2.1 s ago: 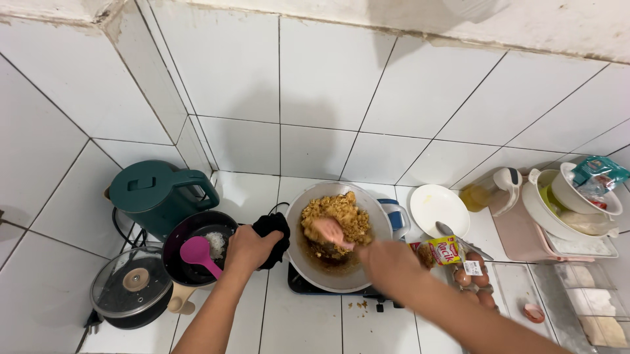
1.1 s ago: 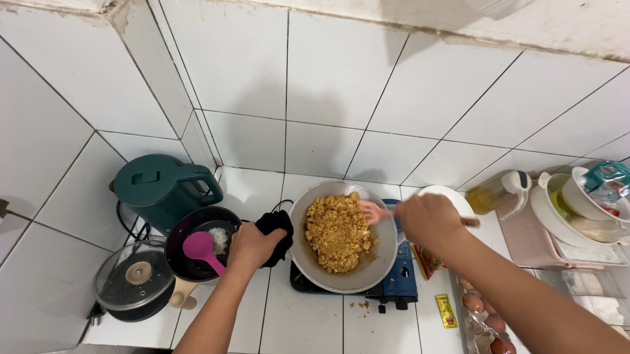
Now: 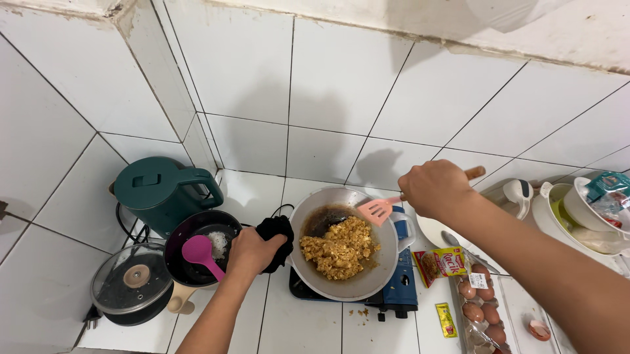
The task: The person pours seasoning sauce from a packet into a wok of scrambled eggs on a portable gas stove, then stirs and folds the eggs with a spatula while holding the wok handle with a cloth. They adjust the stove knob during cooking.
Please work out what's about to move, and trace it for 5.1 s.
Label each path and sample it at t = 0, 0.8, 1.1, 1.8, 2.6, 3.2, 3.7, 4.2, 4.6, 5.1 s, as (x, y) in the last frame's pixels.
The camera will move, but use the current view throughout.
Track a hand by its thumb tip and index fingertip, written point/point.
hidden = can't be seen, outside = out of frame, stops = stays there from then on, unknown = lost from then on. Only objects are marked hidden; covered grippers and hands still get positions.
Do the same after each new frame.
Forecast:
pink spatula with wooden handle: (399, 199) (385, 259) (382, 252) (373, 251) (390, 257) (398, 270) (395, 263) (400, 247) (368, 227) (353, 229)
right hand: (416, 200)/(418, 196) (388, 260)/(404, 253) (398, 251)/(415, 263) (394, 261)/(389, 260) (402, 257)/(430, 264) (409, 276)/(413, 273) (407, 267)/(409, 264) (414, 254)/(416, 250) (394, 235)/(386, 228) (365, 238)/(367, 237)

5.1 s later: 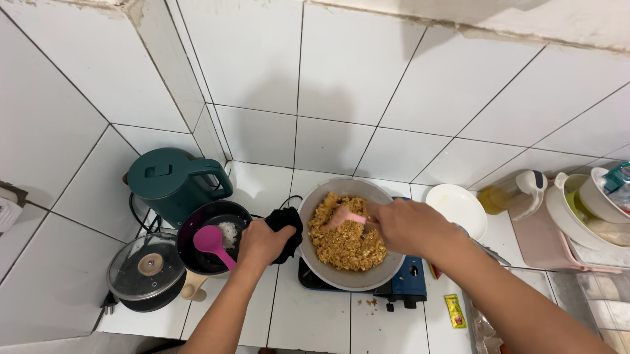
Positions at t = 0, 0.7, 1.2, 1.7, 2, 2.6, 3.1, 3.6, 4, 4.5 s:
pink spatula with wooden handle: (362, 219) (376, 225) (401, 234) (381, 244) (372, 238) (385, 249) (365, 213) (361, 214) (379, 203) (403, 202)
right hand: (374, 228)/(376, 227) (390, 231)/(391, 229) (408, 238)/(414, 237) (397, 245)/(395, 240) (394, 242)/(391, 239) (406, 249)/(404, 244) (374, 224)/(379, 218) (377, 211)/(370, 210) (395, 204)/(390, 202) (423, 204)/(413, 200)

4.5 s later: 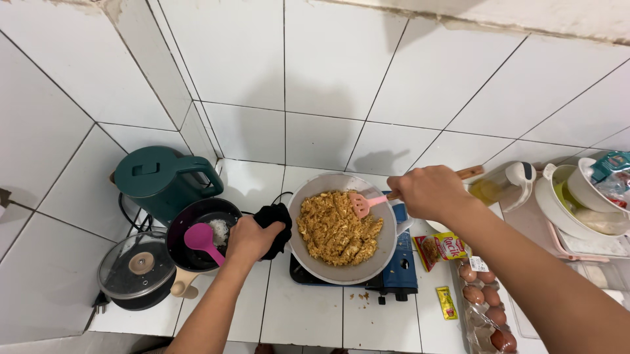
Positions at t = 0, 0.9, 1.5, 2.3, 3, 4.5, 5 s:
pink spatula with wooden handle: (392, 196) (394, 210) (377, 213) (351, 218) (394, 203) (391, 240) (381, 246)
black cloth: (276, 227) (276, 226) (276, 226) (276, 226) (277, 227) (273, 220) (268, 210)
left hand: (283, 225)/(263, 230) (283, 225)/(263, 231) (283, 225)/(264, 233) (284, 225)/(264, 230) (283, 225)/(264, 231) (285, 221)/(262, 222) (277, 214)/(255, 197)
right hand: (412, 198)/(402, 194) (410, 213)/(404, 210) (391, 214)/(388, 211) (373, 211)/(364, 211) (403, 205)/(407, 199) (416, 261)/(415, 248) (402, 271)/(402, 257)

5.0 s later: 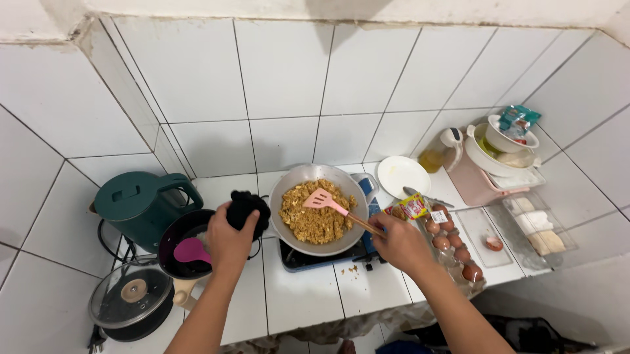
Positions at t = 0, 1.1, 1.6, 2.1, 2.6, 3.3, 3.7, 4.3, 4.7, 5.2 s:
pink spatula with wooden handle: (353, 217) (362, 228) (362, 228) (362, 228) (362, 228) (362, 228) (362, 228) (362, 228) (349, 223) (373, 186)
black cloth: (248, 211) (248, 215) (243, 209) (247, 203) (247, 199) (248, 203) (246, 201) (250, 218) (255, 225) (256, 230)
left hand: (257, 212)/(233, 203) (260, 209)/(238, 219) (254, 200)/(225, 210) (256, 195)/(229, 206) (259, 191)/(227, 198) (258, 192)/(231, 204) (259, 192)/(222, 201) (263, 210)/(237, 217) (264, 217)/(243, 226) (264, 224)/(244, 232)
right hand: (375, 235)/(372, 223) (422, 223)/(418, 223) (377, 248)/(378, 256) (379, 242)/(380, 253) (379, 241)/(382, 253) (379, 241)/(382, 251) (390, 251)/(392, 256) (401, 245)/(412, 234) (378, 251)/(379, 232) (407, 203)/(406, 194)

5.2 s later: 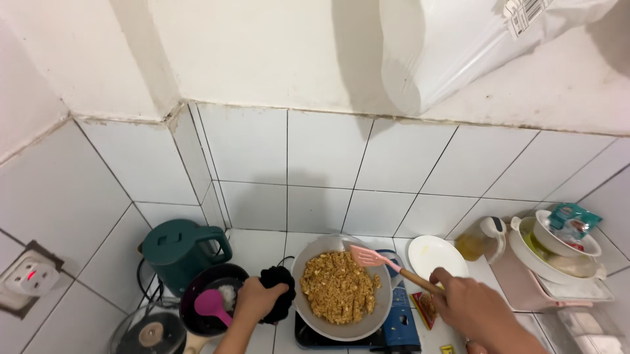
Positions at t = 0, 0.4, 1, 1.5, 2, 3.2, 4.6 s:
pink spatula with wooden handle: (402, 271) (403, 272) (394, 303) (396, 300) (401, 299) (380, 283) (413, 272)
right hand: (438, 296)/(437, 285) (432, 284)/(426, 273) (442, 323)/(422, 298) (440, 315)/(427, 305) (446, 313)/(425, 295) (404, 307)/(407, 298) (443, 273)/(446, 270)

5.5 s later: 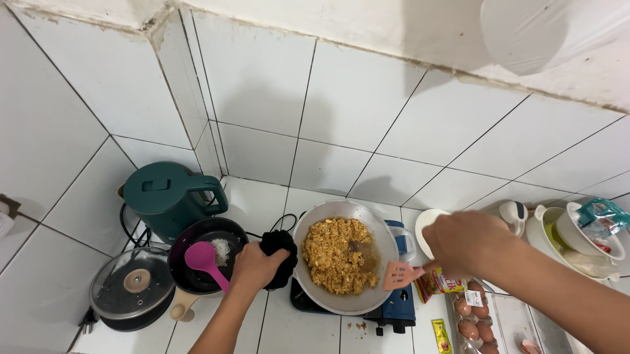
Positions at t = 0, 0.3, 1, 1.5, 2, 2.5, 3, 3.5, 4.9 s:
pink spatula with wooden handle: (423, 269) (376, 278) (366, 272) (371, 307) (380, 267) (399, 307) (394, 266) (376, 220) (352, 222)
right hand: (434, 269)/(446, 253) (392, 283)/(400, 283) (398, 283)/(367, 271) (414, 318)/(410, 318) (417, 285)/(424, 295) (435, 318)/(427, 316) (438, 290)/(429, 276) (406, 223)/(399, 223) (378, 215)/(377, 215)

